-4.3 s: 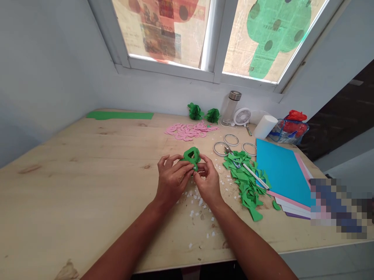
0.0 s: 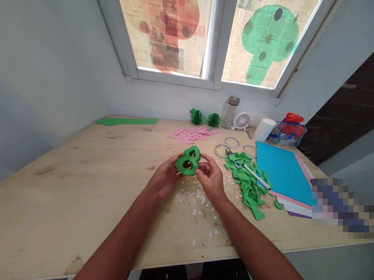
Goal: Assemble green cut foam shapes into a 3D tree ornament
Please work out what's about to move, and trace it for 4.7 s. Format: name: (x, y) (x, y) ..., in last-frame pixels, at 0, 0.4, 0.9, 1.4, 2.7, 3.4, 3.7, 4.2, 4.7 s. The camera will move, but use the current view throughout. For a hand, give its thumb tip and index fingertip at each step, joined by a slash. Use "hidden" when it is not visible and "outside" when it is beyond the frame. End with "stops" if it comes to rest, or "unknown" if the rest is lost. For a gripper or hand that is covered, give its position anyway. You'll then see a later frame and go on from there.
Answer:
green layered foam tree ornament: (189, 161) (187, 164) (186, 170) (185, 172) (185, 173) (188, 170) (192, 167) (196, 163) (194, 163)
left hand: (182, 157)/(186, 155) (181, 162)/(187, 153) (181, 170)/(187, 152) (183, 166)/(183, 156) (187, 166)/(182, 159) (179, 156)/(175, 161) (186, 163)/(180, 162) (188, 163)/(184, 161) (186, 164)/(181, 162)
right hand: (196, 171)/(199, 155) (197, 171)/(198, 158) (198, 171)/(198, 158) (196, 172)/(197, 158) (192, 173)/(195, 160) (197, 168)/(198, 161) (201, 167)/(201, 158) stops

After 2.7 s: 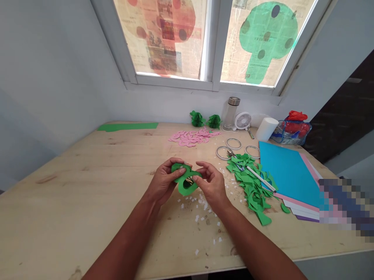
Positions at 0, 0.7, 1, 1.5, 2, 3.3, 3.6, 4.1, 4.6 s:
green layered foam tree ornament: (186, 178) (190, 175) (194, 172) (197, 168) (195, 168) (193, 173) stops
left hand: (187, 171)/(183, 164) (179, 161)/(176, 166) (187, 168)/(181, 167) (189, 168)/(185, 165) (187, 168)/(182, 166) (197, 176)/(197, 177) (198, 177)/(198, 176) stops
right hand: (193, 177)/(195, 164) (199, 173)/(199, 164) (202, 171)/(203, 162) (204, 170)/(203, 162) (204, 170)/(202, 162) (198, 173)/(199, 162) stops

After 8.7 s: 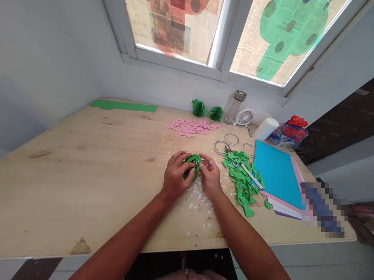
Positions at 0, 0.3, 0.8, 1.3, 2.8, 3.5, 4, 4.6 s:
left hand: (193, 169)/(196, 168) (194, 169)/(196, 168) (194, 168)/(196, 166) (194, 167)/(196, 167) (192, 166)/(193, 166) (191, 167)/(193, 170) (194, 175)/(197, 177) (190, 169)/(193, 167)
right hand: (198, 164)/(200, 156) (199, 164)/(201, 156) (198, 164)/(200, 156) (198, 164)/(199, 157) (198, 164)/(200, 158) (196, 165)/(199, 159) (202, 162)/(204, 156) (207, 160)/(209, 154)

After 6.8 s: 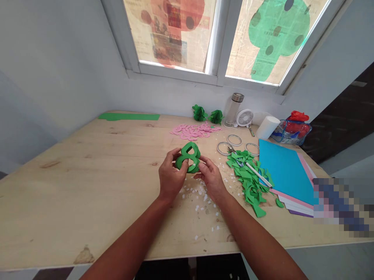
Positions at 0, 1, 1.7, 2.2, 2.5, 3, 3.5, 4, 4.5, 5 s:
green layered foam tree ornament: (189, 158) (195, 154) (195, 154) (196, 156) (196, 156) (196, 156) (195, 157) (196, 157) (198, 155) (194, 157)
left hand: (186, 161)/(182, 150) (198, 166)/(201, 166) (198, 166)/(200, 167) (197, 166)/(199, 168) (198, 166)/(199, 169) (197, 166)/(199, 169) (196, 167)/(198, 171) (196, 168)/(199, 172) (197, 167)/(200, 166) (188, 157)/(185, 150)
right hand: (199, 164)/(196, 157) (199, 167)/(200, 158) (197, 169)/(199, 158) (197, 170)/(198, 159) (197, 170)/(198, 159) (197, 170)/(198, 160) (196, 171)/(197, 161) (196, 172)/(196, 162) (198, 167)/(200, 158) (197, 168)/(200, 159)

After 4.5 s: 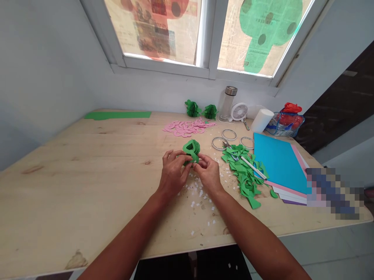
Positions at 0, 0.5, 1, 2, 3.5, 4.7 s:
green layered foam tree ornament: (191, 152) (187, 153) (184, 155) (182, 154) (182, 166) (181, 168)
left hand: (190, 164)/(193, 163) (181, 154)/(178, 146) (181, 157)/(183, 147) (181, 156)/(174, 145) (174, 158)/(180, 143) (180, 158)/(180, 152)
right hand: (191, 164)/(194, 155) (191, 165)/(193, 156) (190, 165)/(191, 156) (199, 159)/(197, 154) (191, 164)/(193, 159) (190, 164)/(191, 159)

